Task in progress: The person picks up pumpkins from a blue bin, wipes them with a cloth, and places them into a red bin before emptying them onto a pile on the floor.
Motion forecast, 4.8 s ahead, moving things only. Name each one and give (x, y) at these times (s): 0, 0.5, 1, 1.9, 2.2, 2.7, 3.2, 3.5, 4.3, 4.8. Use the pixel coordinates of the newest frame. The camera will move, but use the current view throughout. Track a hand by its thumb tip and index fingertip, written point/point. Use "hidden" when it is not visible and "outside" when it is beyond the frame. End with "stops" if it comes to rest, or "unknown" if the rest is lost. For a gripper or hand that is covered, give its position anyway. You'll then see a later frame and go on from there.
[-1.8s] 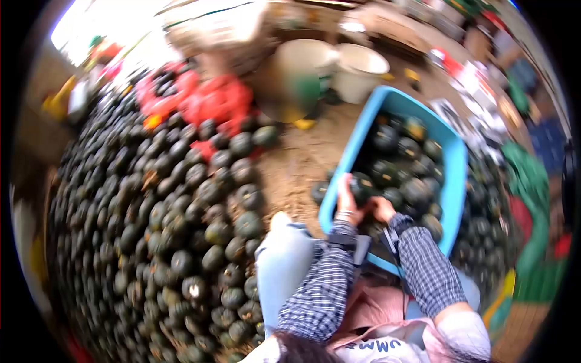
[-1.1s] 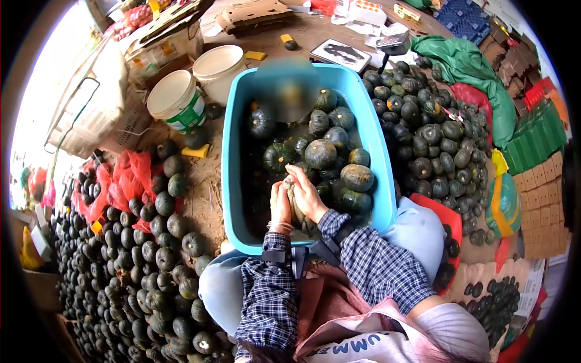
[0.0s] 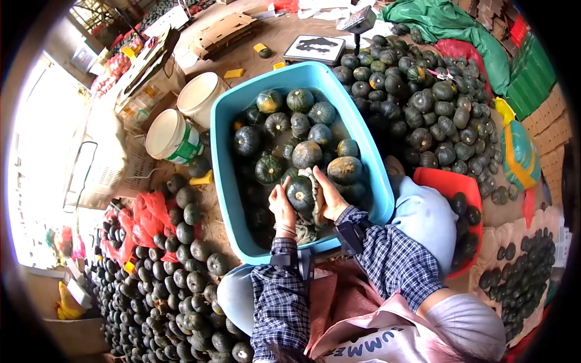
grey-green wiping cloth: (314, 204) (315, 225) (316, 236) (316, 236) (303, 209) (289, 213) (289, 198) (284, 198) (317, 214) (300, 230)
small dark green pumpkin: (300, 192) (299, 197) (304, 190) (452, 191) (469, 191) stops
small dark green pumpkin: hidden hidden hidden (273, 219) (261, 212) (268, 211) (297, 216) (300, 212) (308, 196) (292, 201)
left hand: (286, 183)/(282, 177) (310, 204)/(293, 182) (259, 186)/(265, 186) (271, 205)/(269, 205) (238, 210)/(259, 194) (246, 204)/(263, 199) (286, 201)/(289, 196) (273, 194)/(275, 193) (315, 201)/(302, 182) (308, 196)/(296, 188)
right hand: (315, 166)/(301, 171) (310, 178)/(301, 184) (302, 215)/(313, 166) (464, 152)/(471, 149) (309, 219)/(321, 199) (282, 202)/(281, 198) (289, 188)/(279, 195) (287, 200)/(283, 194) (322, 167)/(308, 177) (302, 201)/(301, 198)

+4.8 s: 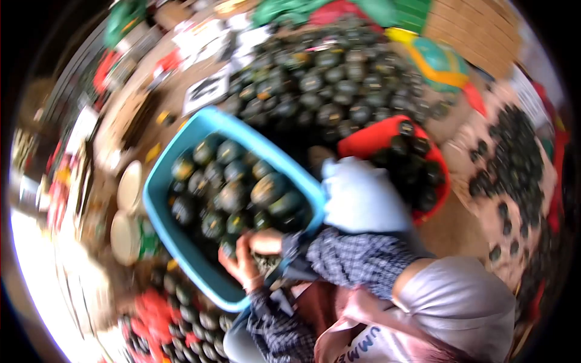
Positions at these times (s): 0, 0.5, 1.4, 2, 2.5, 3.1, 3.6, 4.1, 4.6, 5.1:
grey-green wiping cloth: (265, 262) (269, 234) (269, 234) (269, 256) (270, 239) (235, 234) (242, 236) (260, 232) (235, 258) (250, 236)
round dark green pumpkin: hidden hidden hidden hidden (220, 257) (248, 258) (251, 250) (239, 237) (242, 260) (233, 253)
left hand: (241, 238)/(230, 235) (230, 266)/(224, 252) (222, 243)/(217, 249) (242, 238)/(239, 240) (202, 245)/(216, 242) (221, 255)/(237, 238) (233, 240)/(232, 233) (216, 243)/(215, 234) (217, 255)/(223, 242) (209, 259)/(219, 237)
right hand: (246, 240)/(246, 237) (248, 256)/(229, 214) (290, 155)/(277, 139) (260, 248)/(248, 242) (256, 239)/(252, 231) (232, 232)/(222, 219) (236, 235)/(235, 229) (241, 209)/(229, 219) (239, 263)/(225, 250) (236, 222)/(229, 226)

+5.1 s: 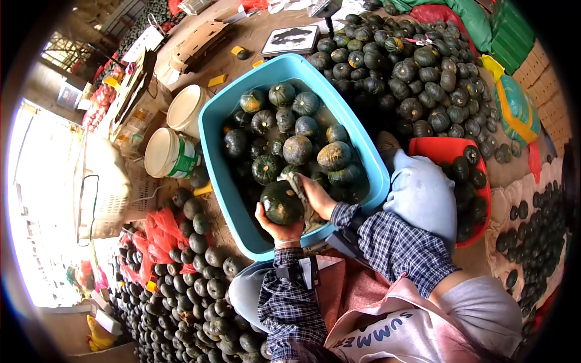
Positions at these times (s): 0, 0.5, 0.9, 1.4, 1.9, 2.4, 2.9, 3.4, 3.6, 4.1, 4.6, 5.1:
grey-green wiping cloth: (302, 192) (287, 189) (305, 204) (305, 204) (305, 204) (305, 204) (305, 204) (305, 204) (305, 204) (305, 204) hidden hidden
red plastic scoop bin: (452, 188) (452, 188) (452, 188) (452, 188) (452, 188) (452, 188) (452, 188) (452, 188) (452, 188) (452, 188) (456, 189) (488, 193)
round dark green pumpkin: (282, 203) (283, 214) (277, 208) (477, 139) (469, 161) (473, 163) (473, 163) (473, 163) (473, 163) (473, 163) (462, 166) (493, 165)
left hand: (257, 201)/(275, 182) (268, 209)/(285, 193) (246, 219)/(267, 192) (279, 235)/(263, 217) (215, 307)/(196, 297) (241, 308)/(220, 297) (251, 249)/(243, 234) (247, 234)/(248, 232) (248, 236)/(248, 231) (375, 164)/(364, 140) (403, 172)/(402, 176) (471, 161)/(473, 166)
right hand: (298, 173)/(287, 175) (283, 185)/(284, 184) (286, 224)/(274, 183) (478, 147)/(489, 132) (469, 145)/(471, 144) (501, 218)/(501, 213) (467, 275)/(472, 269) unknown

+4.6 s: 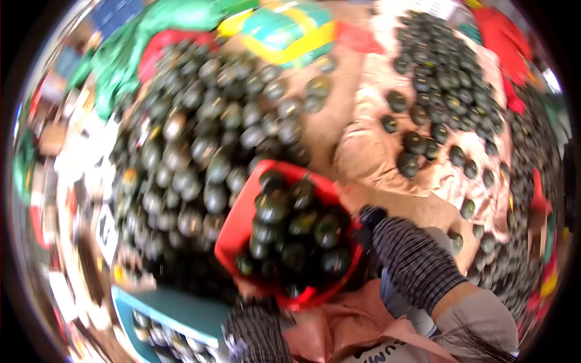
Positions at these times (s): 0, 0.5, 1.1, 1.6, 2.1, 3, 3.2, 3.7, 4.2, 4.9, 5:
red plastic scoop bin: (290, 234) (300, 242) (517, 216) (512, 183) (487, 94) (504, 149) (507, 168) (490, 180) (520, 185) (412, 157) (410, 155)
round dark green pumpkin: (274, 205) (283, 197) (554, 168) hidden hidden hidden hidden hidden hidden hidden hidden
left hand: (243, 270)/(247, 272) (257, 233)/(265, 232) (524, 120)/(529, 130) (485, 113)/(486, 122) (455, 49)/(449, 50) (477, 105)/(473, 110) (485, 123)/(480, 128) (483, 163)/(466, 167) outside outside outside
right hand: (334, 182)/(342, 194) (378, 192)/(375, 200) unknown

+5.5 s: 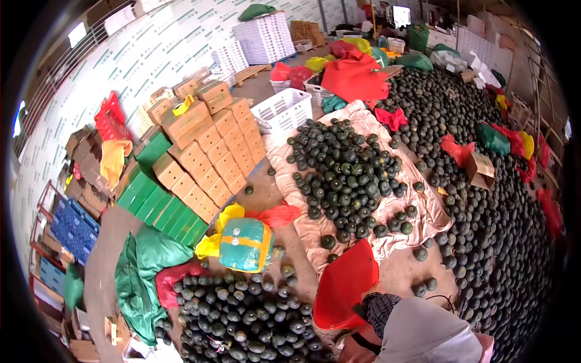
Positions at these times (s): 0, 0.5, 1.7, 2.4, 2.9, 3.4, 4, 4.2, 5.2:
red plastic scoop bin: (346, 287) (354, 296) outside outside stops
left hand: (297, 361)/(295, 358) outside outside outside outside outside outside stops
right hand: (366, 290)/(376, 282) (363, 298)/(374, 281) (314, 352)/(312, 340) outside outside outside outside outside outside

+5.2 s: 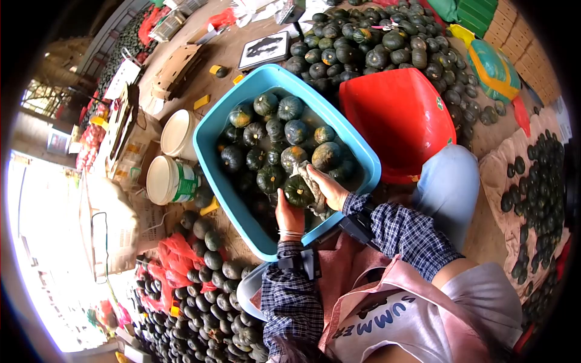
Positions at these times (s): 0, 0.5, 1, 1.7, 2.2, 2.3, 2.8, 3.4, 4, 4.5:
grey-green wiping cloth: (314, 189) (318, 189) (316, 186) (309, 189) (308, 183) (306, 182) (318, 196) (294, 195) (271, 187) (260, 193)
ribbed dark green pumpkin: (298, 191) (303, 200) (305, 200) (302, 204) (304, 203) (303, 204) (265, 205) (259, 205) (262, 197) (256, 196)
left hand: (274, 189)/(289, 179) (281, 196)/(294, 186) (280, 198)/(290, 188) (279, 202)/(289, 192) (280, 203)/(287, 197) (279, 203)/(286, 197) (246, 211)/(255, 199) (247, 213)/(250, 202) (246, 195)/(251, 187) (245, 198)/(247, 186)
right hand: (309, 162)/(297, 166) (313, 178)/(313, 180) (306, 189)/(304, 178) (305, 204)/(296, 184) (310, 186)/(302, 180) (312, 182)/(303, 181) (299, 198)/(304, 194) (283, 188)/(283, 190) (246, 183)/(250, 185) (266, 203)/(262, 197)

